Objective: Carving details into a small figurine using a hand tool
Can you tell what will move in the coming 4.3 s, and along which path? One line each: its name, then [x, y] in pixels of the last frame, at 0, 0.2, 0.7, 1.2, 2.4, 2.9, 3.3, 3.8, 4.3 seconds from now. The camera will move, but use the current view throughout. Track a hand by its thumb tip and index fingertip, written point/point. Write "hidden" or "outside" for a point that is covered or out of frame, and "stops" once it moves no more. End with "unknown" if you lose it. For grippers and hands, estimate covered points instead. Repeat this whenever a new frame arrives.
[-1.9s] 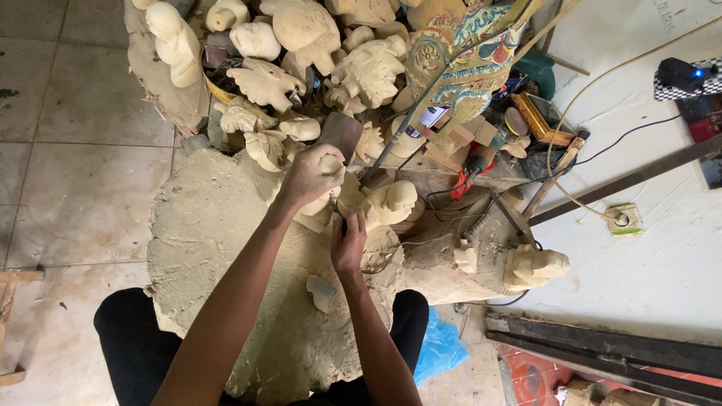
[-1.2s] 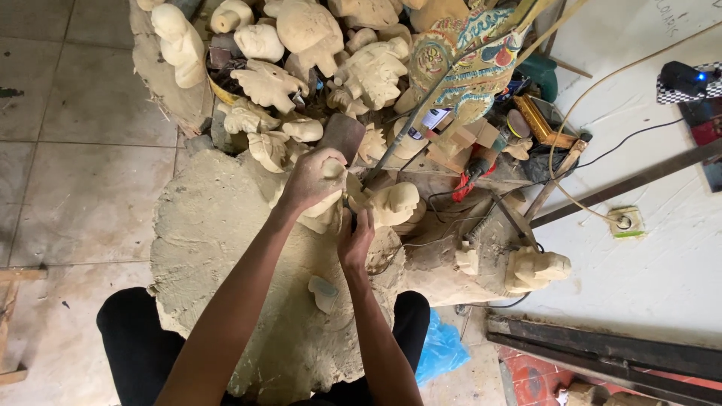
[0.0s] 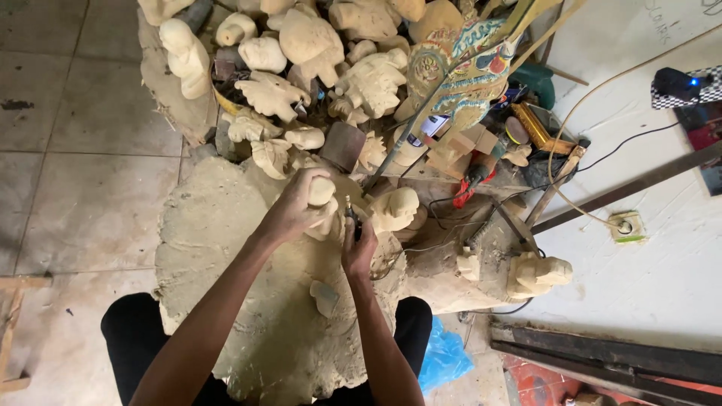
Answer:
black rotary carving tool: [355, 223] [355, 225] [343, 231] [347, 233] [339, 237] [334, 240] [344, 229] stops
right hand: [347, 216]/[351, 209] [347, 219]/[351, 210] [337, 223]/[338, 233] [339, 223]/[340, 222] [327, 229]/[333, 232] [325, 234]/[326, 227] [337, 219]/[338, 225] [337, 221]/[338, 222] [334, 224]/[337, 230]

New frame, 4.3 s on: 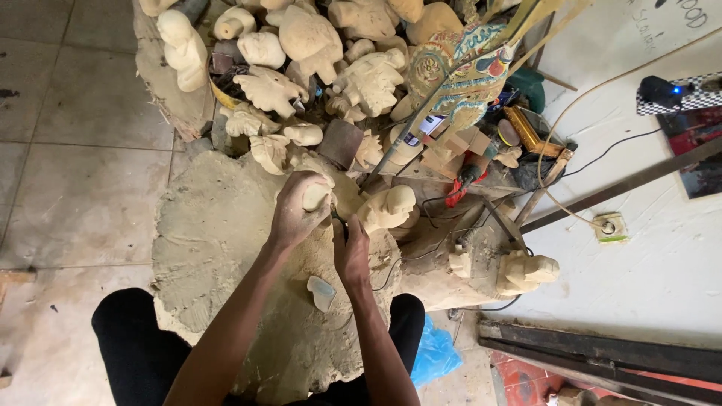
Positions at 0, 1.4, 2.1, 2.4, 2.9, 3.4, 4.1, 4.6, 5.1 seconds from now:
left hand: [332, 196]/[329, 181] [322, 192]/[316, 179] [324, 194]/[319, 180] [321, 194]/[316, 179] [318, 192]/[314, 176] stops

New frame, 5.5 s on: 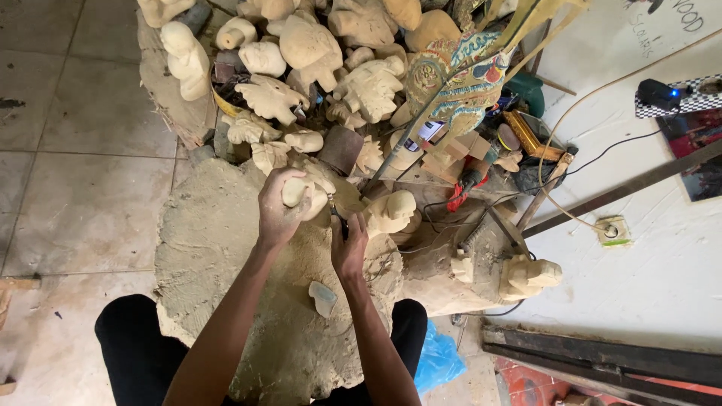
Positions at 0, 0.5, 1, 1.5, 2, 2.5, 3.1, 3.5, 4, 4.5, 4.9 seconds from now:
black rotary carving tool: [342, 224] [342, 226] [342, 225] [346, 218] [342, 211] [336, 230] [346, 239] [334, 237] [335, 233] stops
left hand: [310, 190]/[304, 175] [310, 190]/[304, 175] [308, 191]/[302, 176] [309, 192]/[303, 177] [310, 193]/[304, 177] [310, 189]/[301, 172] [307, 197]/[300, 172] [302, 187]/[287, 173] [293, 196]/[288, 188] [298, 204]/[292, 191] [297, 202]/[292, 192]
right hand: [334, 215]/[339, 226] [335, 215]/[339, 228] [332, 213]/[339, 225] [336, 212]/[339, 215] [332, 209]/[333, 207] [323, 225]/[326, 225] [337, 233]/[340, 236] [327, 231]/[330, 236] [327, 225]/[329, 227] [328, 224]/[329, 223] [327, 222]/[328, 221]

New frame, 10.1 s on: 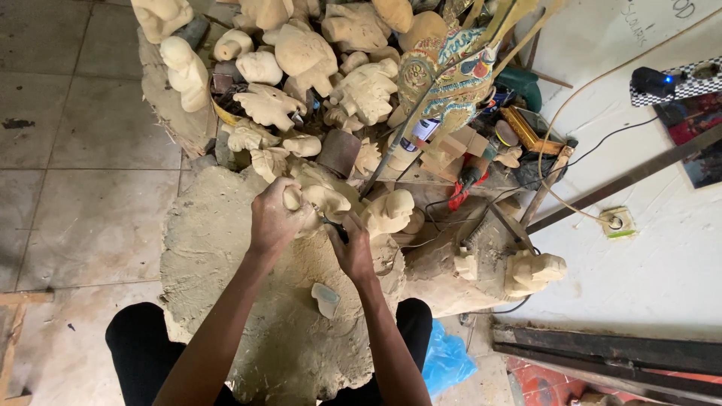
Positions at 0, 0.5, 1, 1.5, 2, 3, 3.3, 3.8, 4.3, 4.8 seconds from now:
right hand: [326, 225]/[331, 226] [326, 223]/[329, 229] [334, 226]/[336, 227] [328, 227]/[331, 236] [334, 226]/[336, 233] [328, 228]/[331, 231] [329, 225]/[332, 231] [328, 228]/[331, 229] [342, 226]/[341, 229] [335, 228]/[336, 226]

